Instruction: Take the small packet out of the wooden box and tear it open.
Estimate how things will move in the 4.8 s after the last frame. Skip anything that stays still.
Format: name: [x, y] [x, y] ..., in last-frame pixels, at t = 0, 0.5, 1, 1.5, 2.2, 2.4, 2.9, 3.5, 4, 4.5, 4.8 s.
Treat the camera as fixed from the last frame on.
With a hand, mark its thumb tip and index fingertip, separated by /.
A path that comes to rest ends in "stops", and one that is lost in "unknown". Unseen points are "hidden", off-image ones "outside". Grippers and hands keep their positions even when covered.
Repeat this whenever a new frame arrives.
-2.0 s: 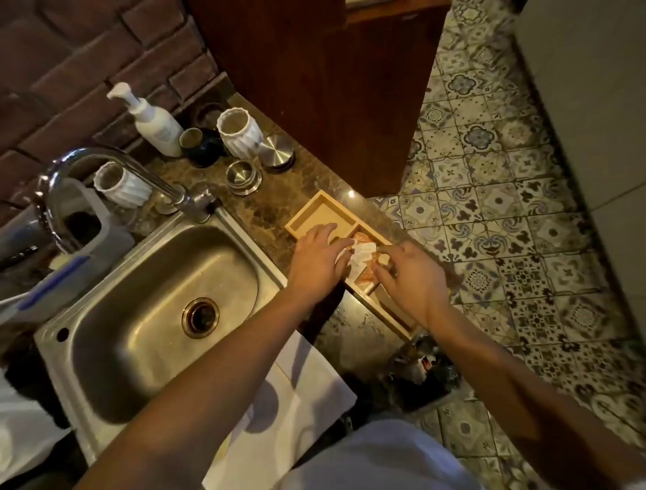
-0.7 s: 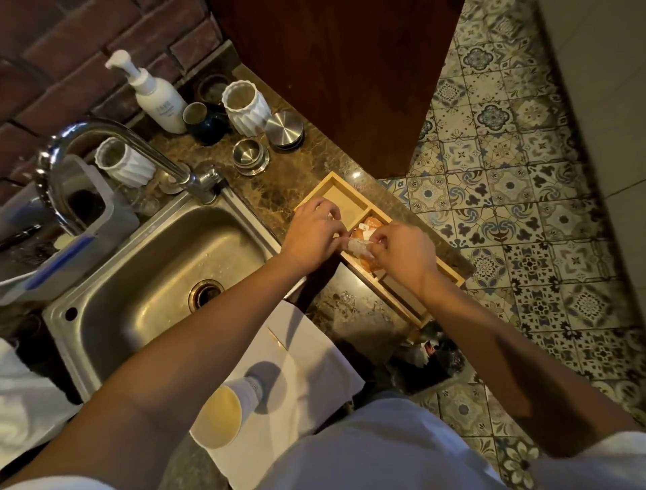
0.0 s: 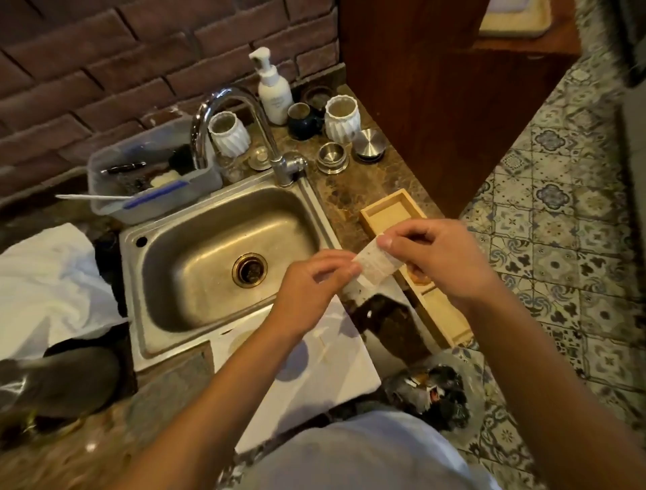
small orange and white packet: [376, 262] [277, 342] [227, 402] [231, 394] [298, 356] [304, 372] [295, 389] [284, 379] [282, 365] [282, 393] [282, 399]
left hand: [355, 268]/[363, 261] [275, 333]/[295, 330] [241, 382]/[266, 375] [222, 377]/[241, 371] [269, 345]/[280, 349] [290, 351]/[294, 351] [301, 372]/[297, 371] [277, 358]/[285, 352] [277, 356]/[282, 347] [279, 366]/[288, 365] [281, 372]/[294, 374]
right hand: [384, 242]/[379, 241] [296, 320]/[264, 288] [250, 379]/[238, 389] [262, 356]/[252, 368] [325, 378]/[317, 365] [327, 350]/[314, 337] [308, 371]/[303, 367] [301, 363]/[303, 360] [305, 352]/[302, 352] [298, 367]/[293, 366] [295, 375]/[288, 367]

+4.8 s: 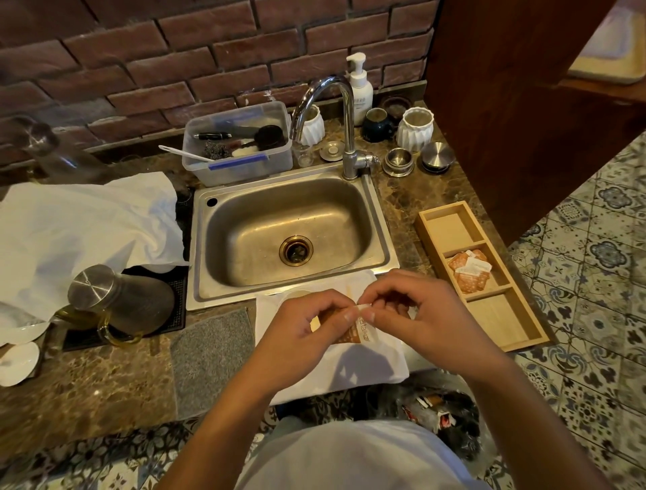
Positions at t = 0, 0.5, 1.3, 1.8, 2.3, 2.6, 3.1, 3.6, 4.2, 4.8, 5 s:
small orange and white packet: [353, 327] [345, 342] [341, 338] [340, 336] [342, 334] [341, 333] [341, 332] [340, 338] [331, 341] [329, 337] [331, 335]
left hand: [352, 310]/[362, 314] [344, 315]/[353, 328] [338, 307]/[351, 322] [342, 307]/[349, 322] [345, 313]/[353, 322] [342, 309]/[350, 316] [347, 303]/[356, 308] [346, 316]/[350, 322] [343, 321]/[349, 330] [340, 316]/[346, 323] [339, 311]/[345, 322]
right hand: [365, 314]/[361, 305] [358, 320]/[356, 320] [356, 310]/[352, 309] [354, 315]/[351, 311] [358, 316]/[355, 311] [355, 313]/[354, 308] [357, 312]/[360, 305] [351, 315]/[356, 306] [352, 325]/[353, 323] [354, 319]/[351, 317] [351, 322]/[349, 324]

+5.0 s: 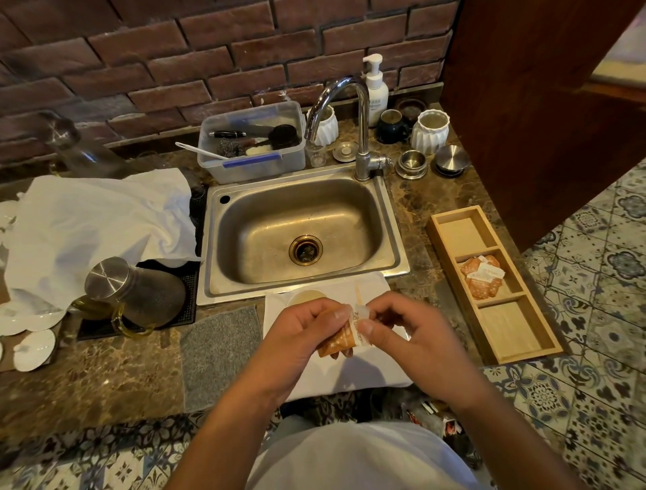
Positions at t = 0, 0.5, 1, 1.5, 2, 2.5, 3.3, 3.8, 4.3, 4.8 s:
small orange and white packet: [341, 335] [342, 331] [346, 342] [344, 330] [348, 325] [344, 327] [344, 320] [336, 313] [337, 311] [334, 307]
left hand: [350, 311]/[355, 323] [354, 314]/[364, 322] [360, 326]/[365, 342] [358, 324]/[367, 332] [361, 319]/[364, 336] [358, 315]/[365, 333] [358, 324]/[369, 337] [356, 322]/[350, 335] stops
right hand: [361, 323]/[359, 325] [369, 315]/[362, 312] [368, 335]/[367, 333] [365, 327]/[362, 321] [373, 320]/[368, 315] [367, 322]/[368, 328] [368, 331]/[368, 338] [360, 324]/[358, 324] [359, 330]/[360, 335] [364, 329]/[355, 323]

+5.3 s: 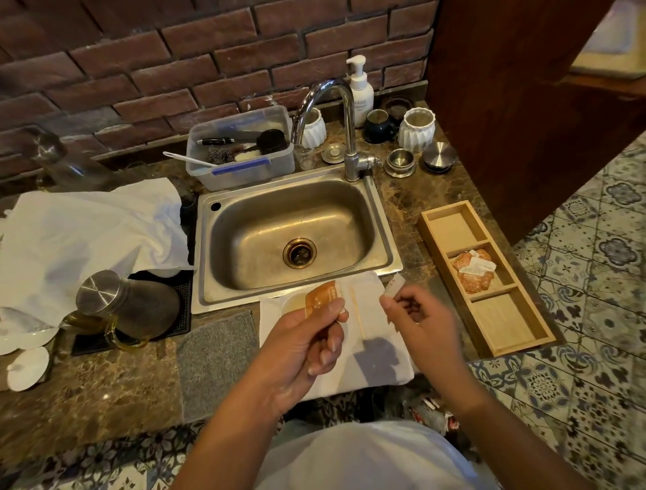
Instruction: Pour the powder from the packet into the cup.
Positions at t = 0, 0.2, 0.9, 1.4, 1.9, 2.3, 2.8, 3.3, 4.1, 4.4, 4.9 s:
small orange and white packet: [322, 300] [320, 300] [329, 307] [330, 309] [338, 312] [341, 324] [345, 338] [321, 341] [273, 345] [287, 343] [293, 340]
small white strip of packet wrapper: [394, 286] [406, 297] [434, 307] stops
left hand: [343, 307]/[346, 323] [338, 308]/[348, 325] [345, 317]/[356, 333] [344, 318]/[357, 334] [352, 318]/[362, 340] [356, 326]/[360, 351] [330, 342]/[339, 328] [322, 346]/[328, 345] [263, 348]/[267, 352] [278, 335]/[279, 357] [281, 336]/[282, 361]
right hand: [381, 300]/[385, 306] [401, 308]/[402, 319] [427, 312]/[430, 328] [430, 313]/[443, 312] [373, 307]/[363, 295] [360, 319]/[349, 308] [361, 339]/[358, 333] [338, 339]/[330, 338] [277, 347]/[283, 364] [291, 343]/[291, 357] [300, 341]/[305, 360]

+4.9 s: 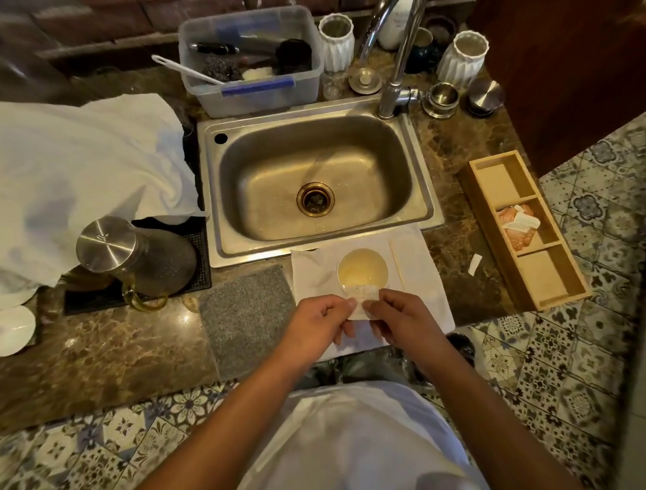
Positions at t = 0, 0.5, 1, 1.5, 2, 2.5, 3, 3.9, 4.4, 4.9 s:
left hand: [352, 299]/[353, 325] [355, 297]/[356, 320] [356, 295]/[359, 317] [357, 294]/[358, 317] [356, 292]/[358, 317] [358, 291]/[359, 317] [363, 289]/[361, 317] [359, 286]/[358, 314] [360, 289]/[362, 318] [357, 293]/[359, 317]
right hand: [368, 302]/[373, 322] [369, 297]/[374, 318] [371, 296]/[376, 315] [375, 290]/[380, 317] [374, 288]/[381, 315] [372, 292]/[379, 318] [374, 290]/[383, 319] [372, 286]/[374, 313] [374, 285]/[380, 313] [372, 290]/[378, 319]

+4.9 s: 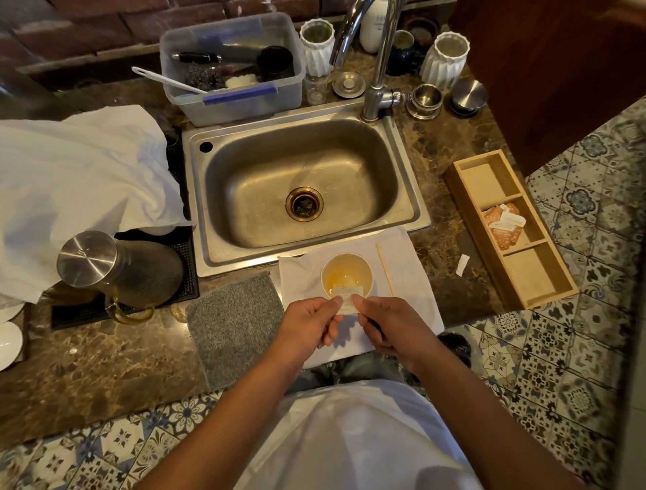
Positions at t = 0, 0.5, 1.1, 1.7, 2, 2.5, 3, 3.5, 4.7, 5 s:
small orange and white packet: [347, 300] [348, 299] [344, 298] [345, 294] [347, 298] [347, 304] [347, 305] [346, 298] [425, 275] [453, 266]
left hand: [340, 298]/[342, 323] [339, 296]/[342, 320] [338, 294]/[340, 319] [338, 293]/[339, 318] [339, 296]/[340, 319] [337, 299]/[340, 319] [337, 299]/[341, 319] [335, 299]/[340, 320] [412, 285]/[412, 294] [440, 273]/[442, 282]
right hand: [354, 295]/[361, 325] [360, 288]/[372, 318] [352, 295]/[359, 319] [352, 294]/[355, 316] [354, 293]/[353, 314] [357, 290]/[355, 317] [351, 297]/[355, 317] [356, 292]/[357, 315] [439, 284]/[432, 291] [465, 279]/[461, 288]

